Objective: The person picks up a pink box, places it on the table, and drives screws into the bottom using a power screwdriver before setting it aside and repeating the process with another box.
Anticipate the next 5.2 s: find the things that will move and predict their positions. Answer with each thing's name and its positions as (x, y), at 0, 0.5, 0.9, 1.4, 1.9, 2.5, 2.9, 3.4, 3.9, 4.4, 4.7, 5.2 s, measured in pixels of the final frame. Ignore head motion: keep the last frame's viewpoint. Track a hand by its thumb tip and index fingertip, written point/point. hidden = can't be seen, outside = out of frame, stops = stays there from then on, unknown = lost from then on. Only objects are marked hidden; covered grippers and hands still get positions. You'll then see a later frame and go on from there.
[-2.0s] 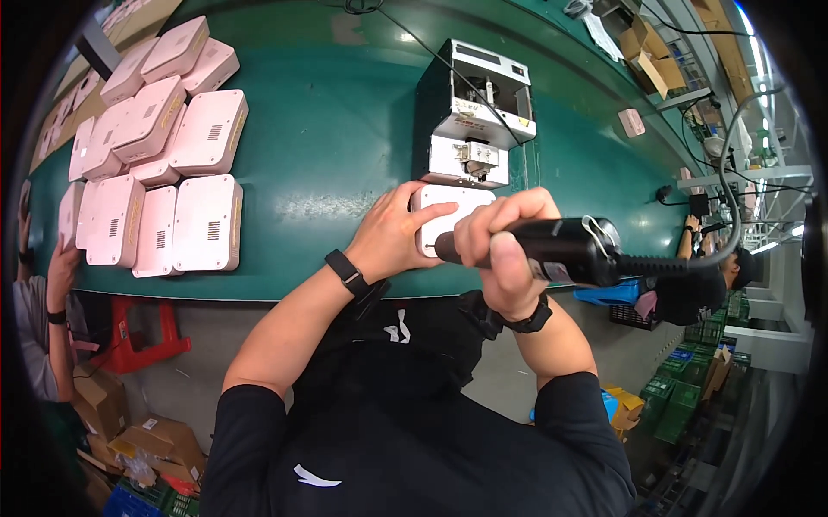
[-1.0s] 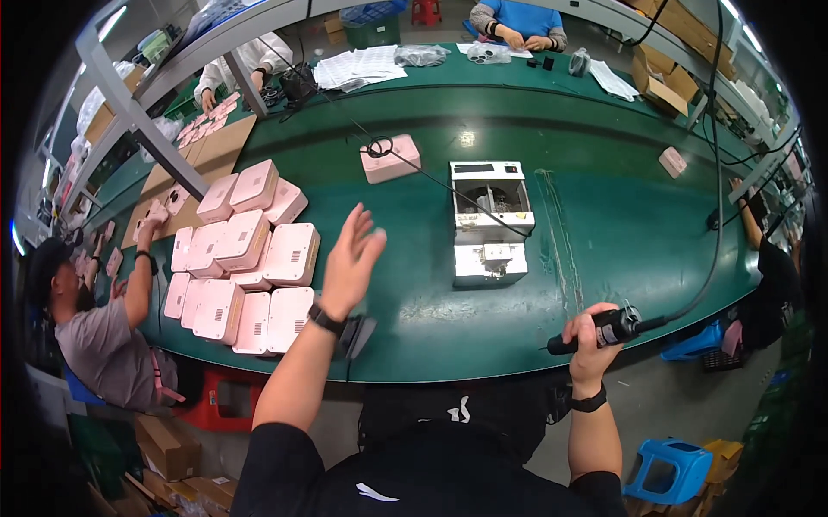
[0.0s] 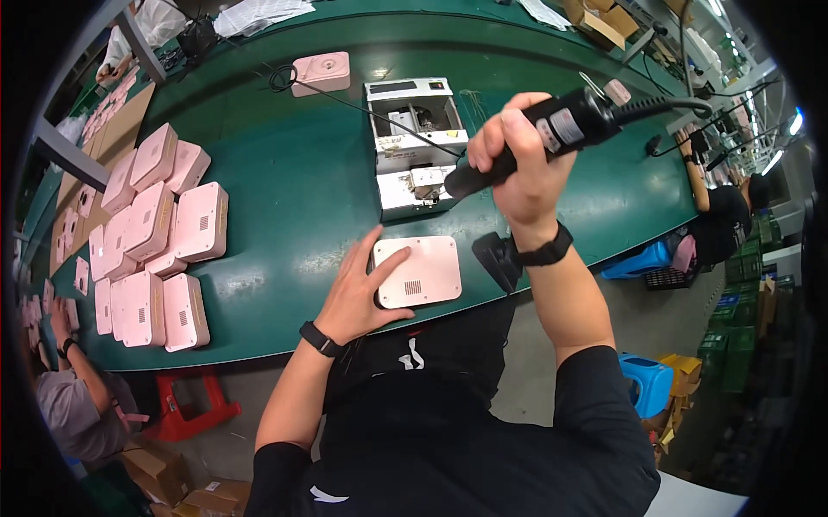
black power screwdriver: (537, 141) (519, 158) (512, 166) (506, 167) (494, 165) (514, 133) (502, 152) (490, 153) (521, 141) (503, 154) (481, 166) (467, 162)
pink plastic box: (417, 270) (398, 251) (399, 250) (399, 248) (401, 250) (412, 257) (419, 250) (420, 247) (435, 253) stops
left hand: (404, 307)/(411, 251) (397, 292)/(393, 235) (397, 294)/(395, 237) (398, 295)/(394, 238) (397, 294)/(393, 235) (407, 293)/(407, 235) (417, 286)/(417, 231) (417, 287)/(418, 232) (427, 289)/(431, 235) (436, 284)/(440, 229) stops
right hand: (503, 115)/(507, 110) (486, 138)/(489, 134) (485, 147)/(488, 141) (480, 151)/(481, 146) (462, 156)/(468, 156) (483, 108)/(484, 114) (471, 135)/(473, 132) (457, 143)/(460, 146) (480, 121)/(481, 124) (465, 140)/(469, 136) (442, 158)/(448, 153) (426, 159)/(433, 157)

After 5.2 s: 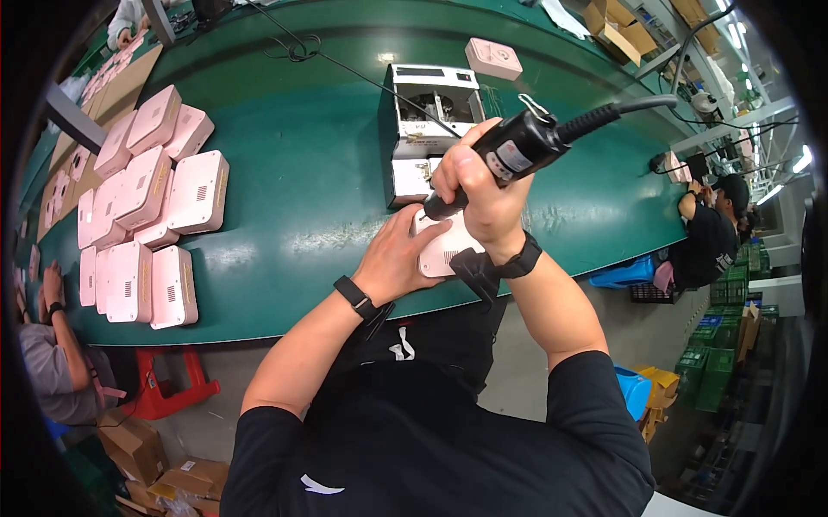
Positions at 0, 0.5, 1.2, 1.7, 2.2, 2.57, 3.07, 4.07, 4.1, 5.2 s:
black power screwdriver: (499, 160) (535, 122) (551, 225) (533, 222) (559, 148) (542, 179) (527, 127) (506, 238) (506, 238) (515, 249)
pink plastic box: (453, 240) (403, 246) (400, 242) (401, 242) (410, 238) (408, 238) (410, 238) (410, 239) (410, 238) (432, 240)
left hand: (440, 276)/(449, 225) (393, 286)/(395, 231) (389, 281)/(391, 223) (390, 278)/(391, 223) (397, 277)/(398, 219) (398, 275)/(399, 218) (398, 276)/(401, 220) (400, 273)/(404, 217) (400, 273)/(403, 218) (421, 275)/(428, 223)
right hand: (460, 152)/(464, 150) (512, 99)/(509, 101) (533, 212)/(529, 192) (497, 213)/(504, 206) (533, 122)/(530, 118) (519, 162)/(514, 161) (503, 105)/(499, 109) (469, 232)/(480, 218) (468, 230)/(478, 216) (497, 245)/(492, 212)

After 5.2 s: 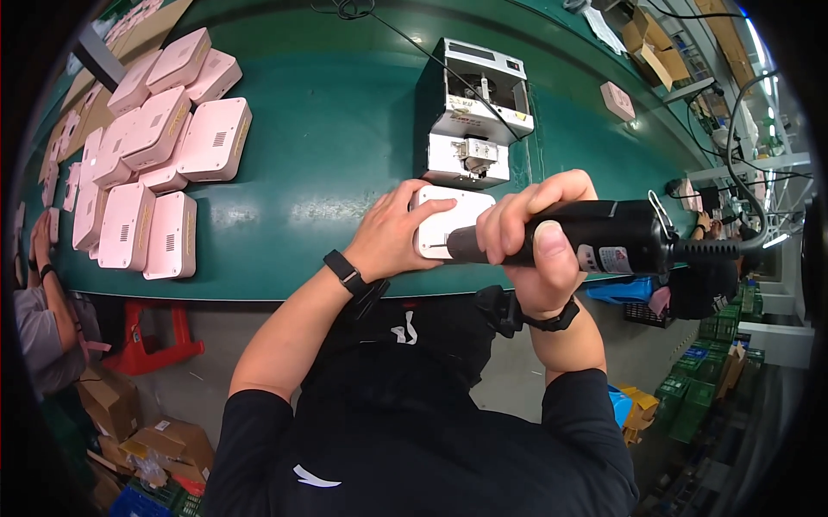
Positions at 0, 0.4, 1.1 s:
black power screwdriver: (563, 238) (526, 248) (608, 240)
pink plastic box: (454, 222) (456, 221) (388, 243)
left hand: (437, 256)/(453, 204) (437, 253)/(454, 203) (381, 267)/(371, 216)
right hand: (549, 230)/(542, 198) (496, 241)/(501, 214) (622, 217)/(612, 207)

